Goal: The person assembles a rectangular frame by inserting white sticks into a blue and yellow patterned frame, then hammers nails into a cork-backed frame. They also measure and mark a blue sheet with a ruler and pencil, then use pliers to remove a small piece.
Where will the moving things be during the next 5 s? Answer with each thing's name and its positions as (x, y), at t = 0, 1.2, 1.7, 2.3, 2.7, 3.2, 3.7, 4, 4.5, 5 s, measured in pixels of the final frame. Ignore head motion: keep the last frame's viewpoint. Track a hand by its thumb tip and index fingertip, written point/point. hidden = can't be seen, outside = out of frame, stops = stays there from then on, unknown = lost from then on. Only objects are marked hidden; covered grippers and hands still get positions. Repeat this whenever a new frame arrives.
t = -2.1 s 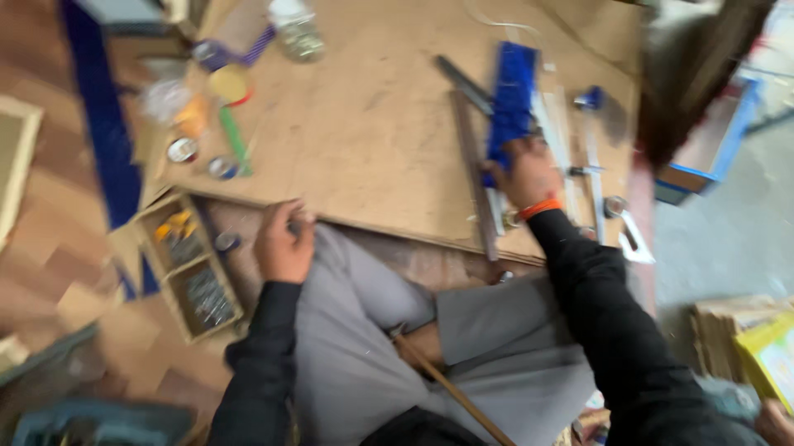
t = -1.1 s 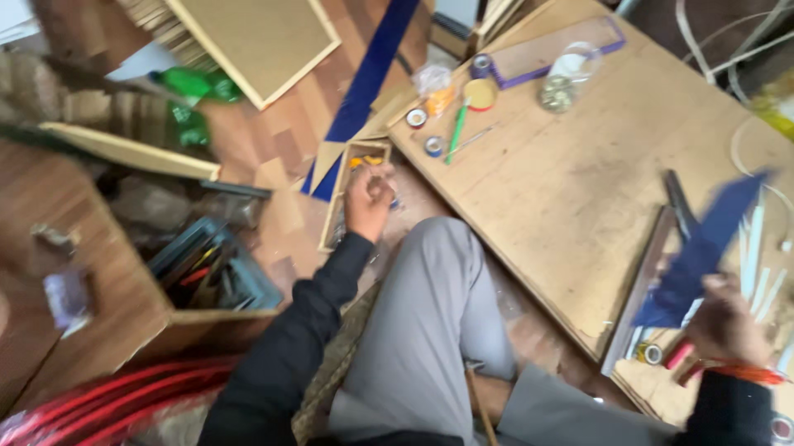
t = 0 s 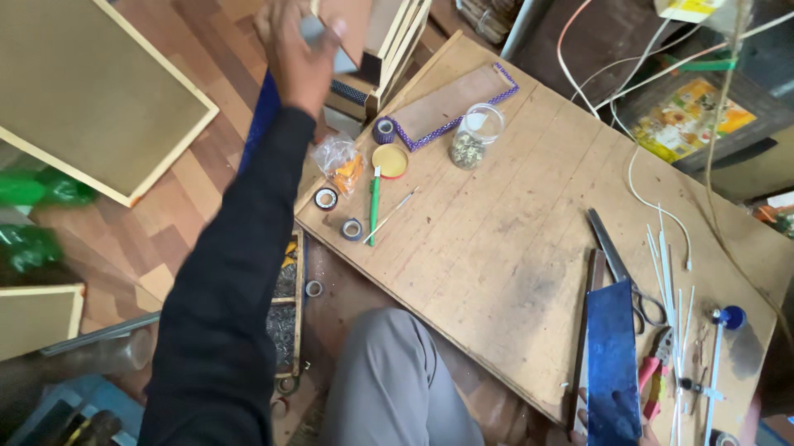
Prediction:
blue patterned glass sheet: (613, 362) (569, 269) (538, 270) (539, 274) (542, 269) (540, 276) (537, 278) (539, 274) stops
narrow rectangular wooden box frame: (351, 31) (533, 268) (530, 268) (535, 272) stops
left hand: (347, 14)/(311, 3) (506, 315)/(500, 288) (514, 296)/(503, 257) (520, 296)/(507, 252) (518, 292)/(509, 251) (517, 294)/(510, 252) (519, 304)/(508, 254) stops
right hand: (626, 397)/(592, 366) (534, 313)/(573, 289) (542, 324)/(563, 294) (523, 370)/(546, 330) (522, 375)/(533, 342) (522, 379)/(534, 343) (523, 384)/(534, 349) (520, 382)/(533, 349) (520, 382)/(535, 351) (534, 382)/(552, 347)

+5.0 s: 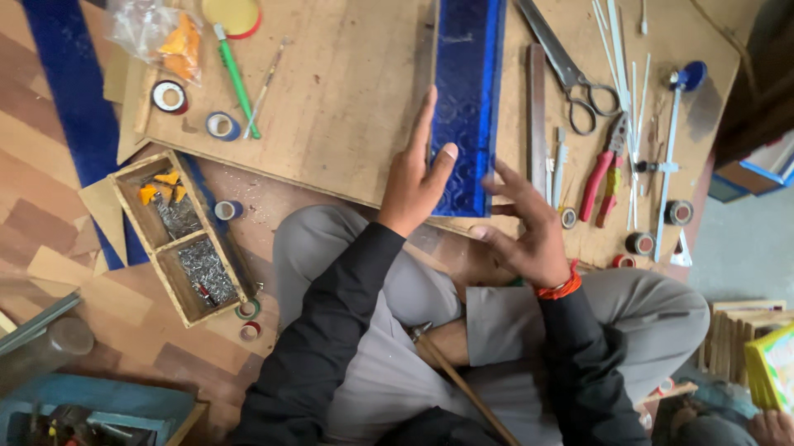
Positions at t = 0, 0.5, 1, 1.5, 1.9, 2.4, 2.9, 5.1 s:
blue patterned glass sheet: (466, 99) (467, 114) (464, 97) (476, 98) (487, 99) (486, 100) (481, 102) (477, 102)
long dark metal straightedge: (537, 124) (539, 130) (508, 123) (489, 109) (488, 111) (483, 113) (479, 114) (473, 117)
silver pen-style glass cutter: (558, 167) (558, 167) (558, 167) (558, 167) (564, 164) (565, 165) (608, 209) (582, 39)
left hand: (451, 144)/(425, 86) (449, 143)/(423, 86) (444, 151)/(418, 93) (466, 187)/(494, 84) (461, 193)/(473, 71) (456, 198)/(472, 70) (457, 200)/(473, 70) (463, 205)/(475, 73)
right hand: (486, 223)/(496, 181) (531, 200)/(546, 171) (509, 161)/(518, 120) (537, 186)/(553, 158) (536, 191)/(550, 159) (542, 180)/(552, 163) (561, 206)/(553, 186) (510, 59)/(521, 56)

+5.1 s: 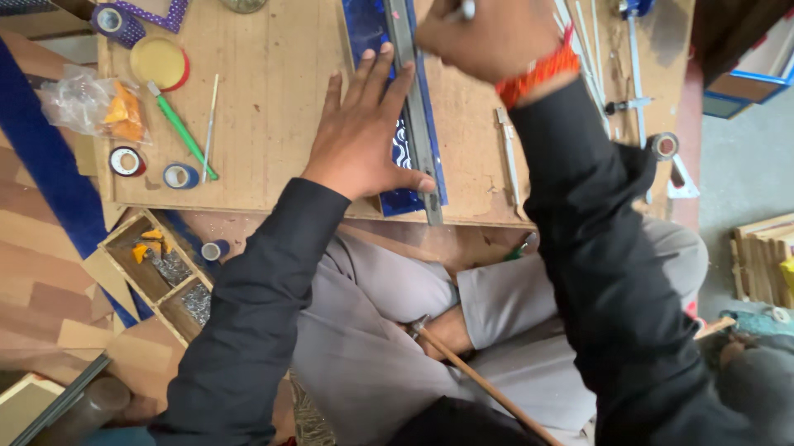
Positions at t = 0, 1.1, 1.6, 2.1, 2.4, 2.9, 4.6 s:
blue patterned glass sheet: (395, 97) (402, 99) (385, 90) (379, 103) stops
long dark metal straightedge: (416, 105) (465, 88) stops
left hand: (427, 195)/(403, 62) (430, 153)/(368, 82) (377, 154)/(357, 139) (320, 183)/(308, 167) (216, 155)/(195, 136) unknown
right hand: (425, 41)/(437, 34) (507, 153)/(510, 123) (577, 123)/(577, 104) (653, 204)/(660, 195) (592, 218)/(603, 207) (573, 293)/(589, 276) unknown

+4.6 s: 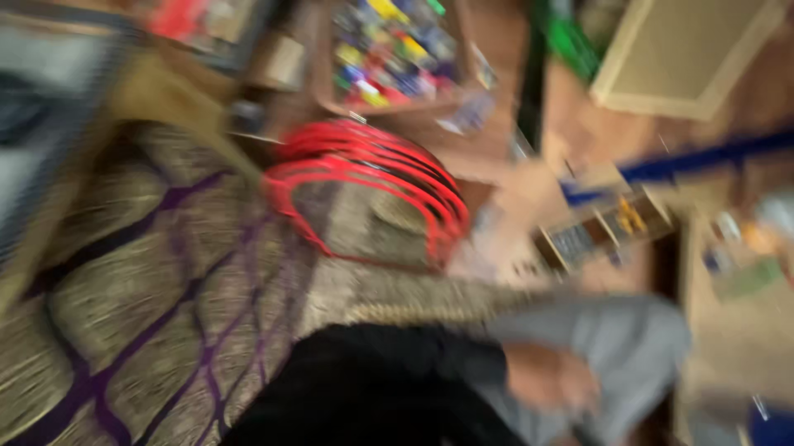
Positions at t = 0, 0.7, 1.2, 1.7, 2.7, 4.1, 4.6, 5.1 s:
blue patterned glass sheet: (759, 427) (759, 427) (759, 427) (759, 427) outside outside outside outside
green pen-style glass cutter: hidden hidden hidden outside hidden (729, 413) outside outside
arched wooden frame with backing board: (480, 52) (480, 52) (480, 52) (480, 52) (480, 52) (480, 52) (539, 165) (618, 316)
left hand: (581, 403)/(602, 400) (542, 314)/(549, 288) (567, 336)/(557, 333) (658, 344)/(668, 339) (718, 412)/(720, 400) (710, 341)/(732, 326) (627, 45)/(626, 35) unknown

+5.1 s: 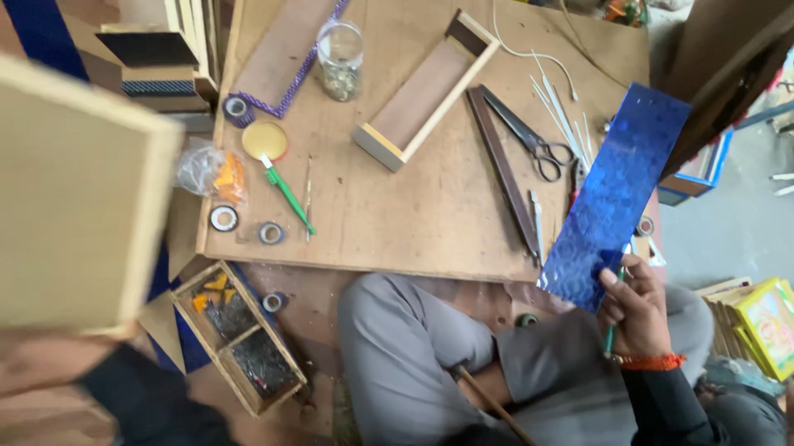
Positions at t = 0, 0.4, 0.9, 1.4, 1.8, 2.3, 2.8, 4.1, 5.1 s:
blue patterned glass sheet: (615, 196) (632, 236) (511, 246) (469, 224) (460, 225) (464, 224) (457, 223) (447, 234) (441, 247)
green pen-style glass cutter: (614, 310) (640, 336) (551, 334) (549, 294) (526, 285) (516, 287) (513, 287) (513, 269) (521, 272)
arched wooden frame with backing board: (385, 316) (488, 248) stops
right hand: (610, 277)/(621, 261) (618, 323)/(627, 299) (528, 312)/(524, 287) (571, 263)/(545, 255) (570, 265)/(554, 261) (560, 268)/(539, 265) (560, 271)/(540, 268) (568, 265)/(545, 256) (577, 257)/(550, 250)

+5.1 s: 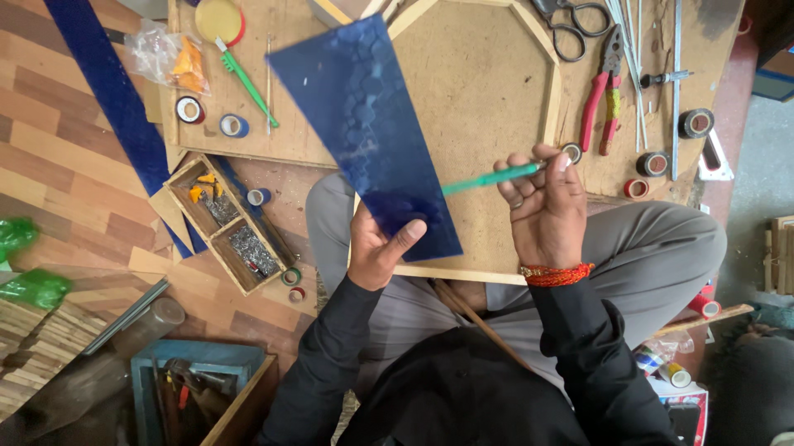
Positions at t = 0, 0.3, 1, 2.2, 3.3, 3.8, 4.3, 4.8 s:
blue patterned glass sheet: (370, 139) (366, 183) (384, 171) (408, 168) stops
green pen-style glass cutter: (499, 176) (489, 155) (502, 182) (504, 117) (493, 57) (503, 117) (504, 96) (505, 154)
left hand: (420, 224)/(407, 193) (408, 212)/(402, 200) (417, 200)/(410, 181) (430, 192)/(429, 169) (437, 195)/(437, 176) stops
right hand: (568, 160)/(538, 150) (565, 148)/(536, 137) (566, 154)/(537, 148) (583, 86)/(547, 81) (596, 41)/(556, 30) (579, 87)/(544, 81) (590, 89)/(554, 78) (577, 124)/(547, 117)

